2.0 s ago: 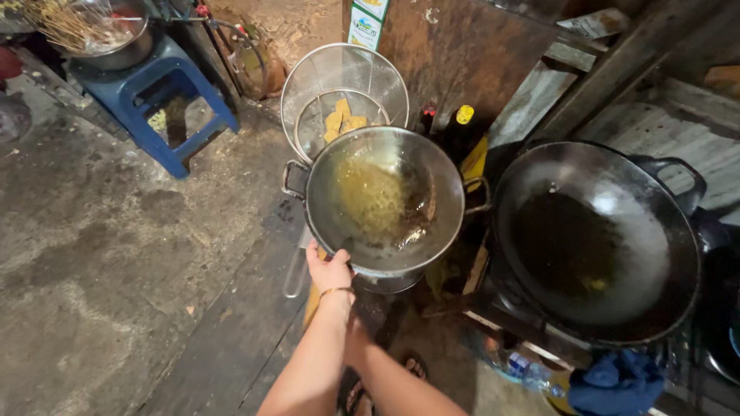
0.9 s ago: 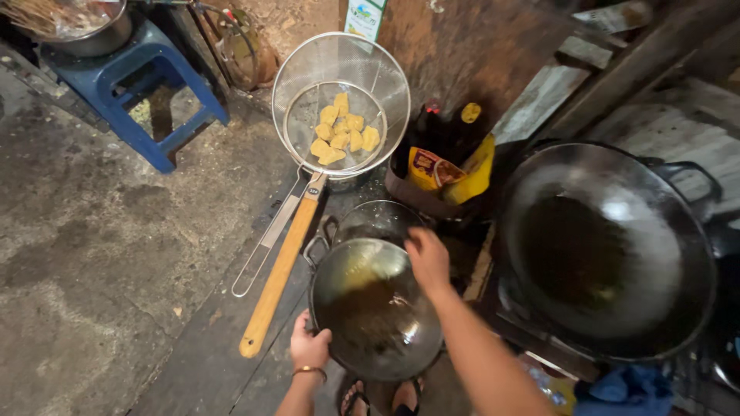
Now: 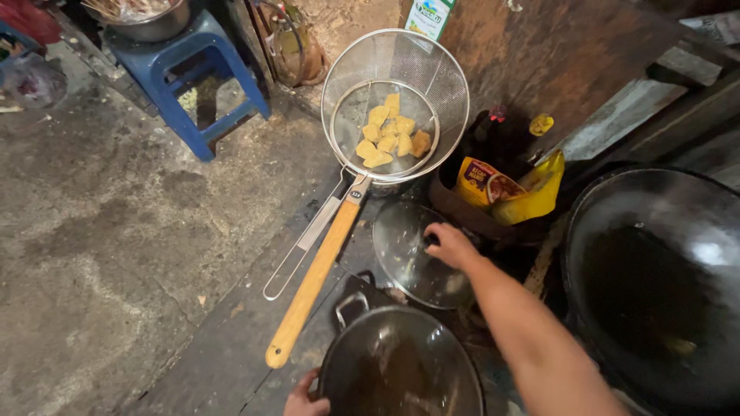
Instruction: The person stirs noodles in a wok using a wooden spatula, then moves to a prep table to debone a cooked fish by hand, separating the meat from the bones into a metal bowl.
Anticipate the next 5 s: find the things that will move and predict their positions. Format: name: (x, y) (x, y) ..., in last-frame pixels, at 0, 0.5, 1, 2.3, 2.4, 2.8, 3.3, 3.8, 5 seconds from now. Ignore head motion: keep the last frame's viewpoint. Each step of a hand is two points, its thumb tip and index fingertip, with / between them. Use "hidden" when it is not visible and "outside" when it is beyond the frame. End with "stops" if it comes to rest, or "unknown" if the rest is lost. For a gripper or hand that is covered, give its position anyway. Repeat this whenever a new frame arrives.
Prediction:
two-handled steel pot: (400, 372) (436, 321) (417, 274) (411, 255) stops
left hand: (325, 400)/(324, 364) (376, 300)/(373, 273) (364, 282)/(356, 261) outside/(554, 406) outside outside outside outside outside
right hand: (428, 250)/(427, 234) (436, 249)/(438, 228) (420, 257)/(421, 238) outside outside outside outside outside outside

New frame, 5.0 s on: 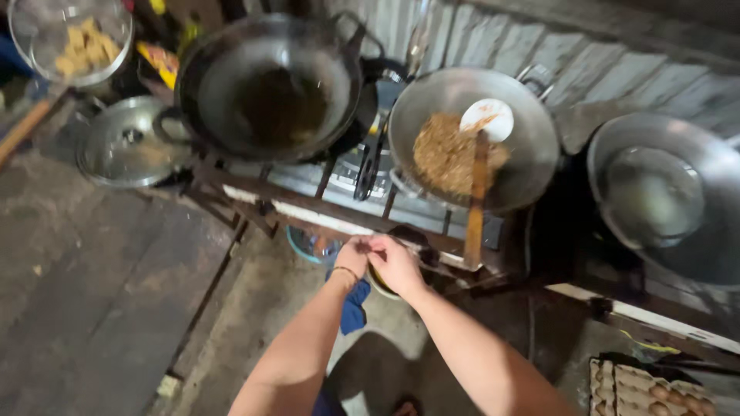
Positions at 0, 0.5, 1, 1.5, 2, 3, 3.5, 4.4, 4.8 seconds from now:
blue cloth: (350, 298) (341, 300) (341, 307) (327, 268) (408, 208) (418, 205) stops
wooden-handled spatula: (479, 185) (479, 185) (479, 185) (479, 185) (487, 186) (512, 130) (537, 92) (534, 140) (529, 132)
silver wok: (474, 139) (474, 139) (474, 139) (474, 139) (474, 139) (476, 153) stops
fried noodles: (453, 155) (453, 155) (453, 155) (453, 155) (453, 155) (470, 153) (483, 161) (474, 146) (467, 155)
left hand: (368, 249)/(370, 239) (337, 306)/(337, 305) (343, 303)/(347, 304) (323, 248)/(330, 247) (403, 197)/(399, 202) (416, 201)/(405, 200) (411, 199)/(390, 199) (415, 200)/(392, 199) (419, 202)/(393, 202)
right hand: (372, 254)/(374, 244) (347, 295)/(352, 287) (335, 302)/(339, 304) (337, 250)/(346, 251) (476, 198)/(487, 192) (515, 133)/(509, 132) (528, 93)/(534, 97) (534, 128)/(545, 140) (540, 139)/(543, 140)

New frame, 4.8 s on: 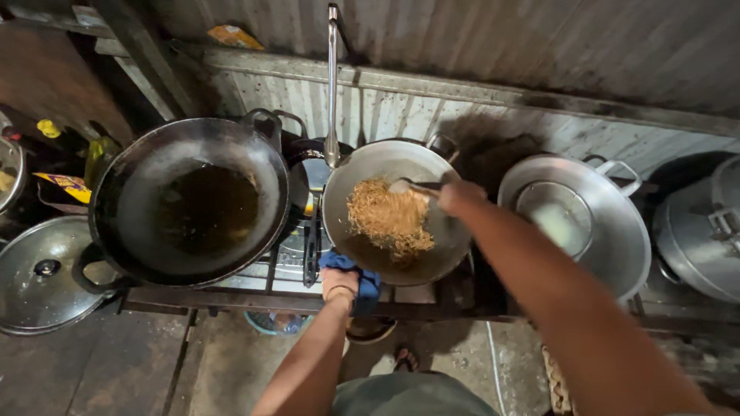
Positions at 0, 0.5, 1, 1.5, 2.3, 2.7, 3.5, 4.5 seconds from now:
wooden-handled spatula: (437, 192) (410, 191) (438, 164) (444, 217) (449, 177) (437, 184) (452, 212) (452, 199)
fried noodles: (388, 217) (390, 225) (401, 232) (407, 240) (398, 209) (396, 226) (403, 230) (391, 217)
left hand: (354, 271)/(329, 273) (353, 272)/(331, 272) (348, 267)/(324, 269) (348, 263)/(332, 249) stops
right hand: (448, 197)/(451, 194) (422, 197)/(417, 196) (443, 171)/(444, 169) (440, 226)/(431, 217) (435, 176)/(425, 162) (451, 188)/(451, 189) (452, 217)/(446, 212) (458, 195)/(455, 197)

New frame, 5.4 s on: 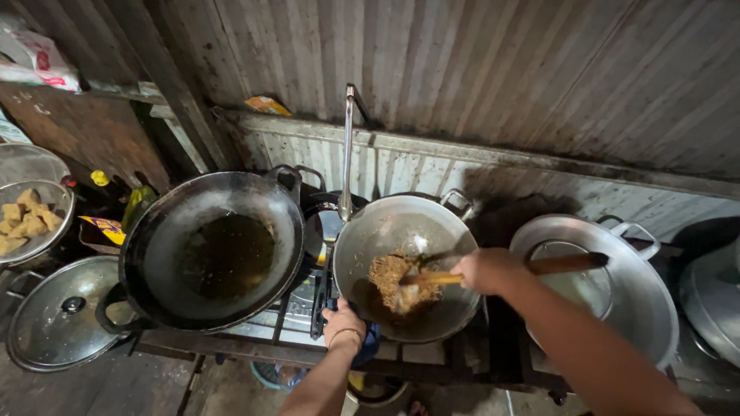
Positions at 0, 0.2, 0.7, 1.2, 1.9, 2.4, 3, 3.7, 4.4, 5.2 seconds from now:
wooden-handled spatula: (457, 276) (456, 278) (463, 247) (455, 261) (455, 250) (417, 257) (435, 280) (425, 268) (439, 288) (453, 287)
fried noodles: (402, 283) (402, 277) (401, 267) (395, 269) (391, 275) (389, 281) (398, 275) stops
left hand: (354, 320)/(343, 299) (354, 320)/(342, 297) (356, 322)/(329, 305) stops
right hand: (462, 284)/(453, 277) (451, 279)/(448, 279) (452, 251)/(438, 233) (441, 251)/(448, 247) (450, 245)/(447, 242) (422, 261)/(411, 256) (439, 283)/(430, 274) (431, 271)/(423, 264) (453, 286)/(445, 278) (468, 295)/(464, 290)

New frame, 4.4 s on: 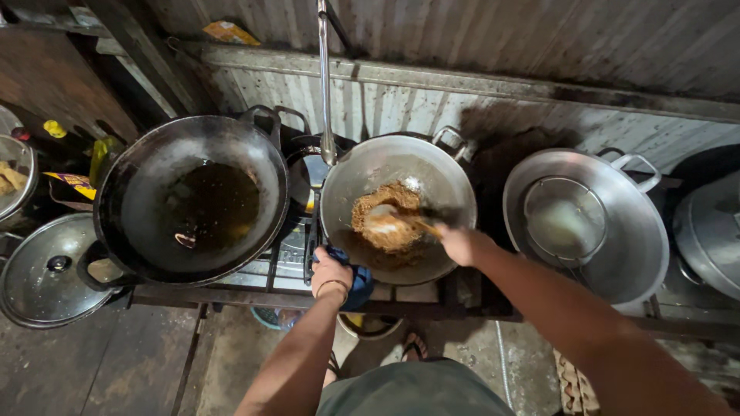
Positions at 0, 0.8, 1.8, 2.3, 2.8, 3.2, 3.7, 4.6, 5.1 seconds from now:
blue cloth: (351, 281) (352, 282) (353, 280) (352, 280) (351, 282) (323, 297) (285, 296) (293, 298) (293, 298)
wooden-handled spatula: (430, 229) (444, 228) (435, 173) (441, 162) (429, 194) (417, 207) (415, 225) (428, 246) (428, 246)
fried noodles: (387, 218) (388, 217) (388, 216) (388, 225) (392, 227) stops
left hand: (347, 268)/(321, 249) (348, 266)/(319, 247) (350, 265)/(320, 248) (346, 266)/(320, 246) (347, 269)/(319, 246) (319, 282)/(297, 264) (298, 297)/(290, 268) (331, 353)/(338, 331) (378, 326)/(378, 329)
right hand: (445, 227)/(436, 219) (460, 235)/(455, 230) (444, 185)/(439, 178) (453, 181)/(448, 173) (427, 195)/(409, 198) (428, 222)/(425, 209) (403, 256)/(409, 238) (396, 372)/(394, 367) (402, 339)/(400, 338)

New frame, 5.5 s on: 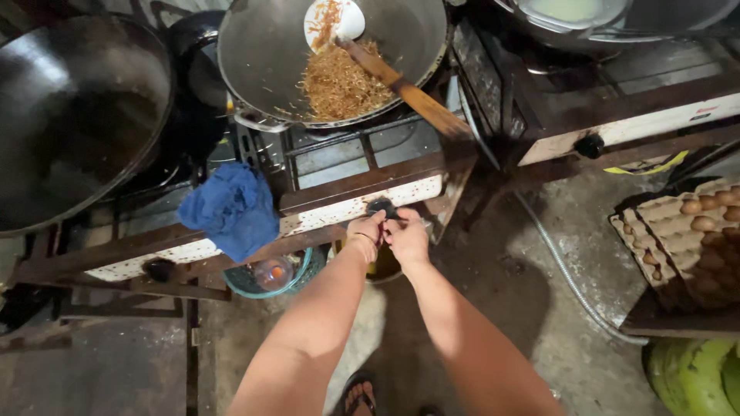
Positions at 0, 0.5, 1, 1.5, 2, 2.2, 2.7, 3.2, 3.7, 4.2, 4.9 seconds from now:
blue cloth: (230, 209) (230, 209) (230, 209) (230, 209) (230, 209) (230, 209) (217, 211) (209, 204) (167, 204) stops
left hand: (383, 211)/(384, 219) (385, 211)/(383, 215) (387, 212)/(376, 222) (387, 212)/(375, 219) (356, 237)/(345, 234) (303, 256)/(296, 252) (181, 219)/(158, 183) (206, 218)/(208, 191) (160, 288)/(158, 265) (181, 312)/(178, 292) (184, 256)/(181, 233)
right hand: (389, 222)/(396, 213) (394, 236)/(391, 209) (397, 240)/(392, 212) (395, 244)/(393, 213) (359, 237)/(364, 219) (283, 219)/(291, 204) (233, 189)/(252, 189) (249, 194)/(260, 189) (249, 164)/(272, 152) (225, 171)/(246, 144) (230, 184)/(256, 160)

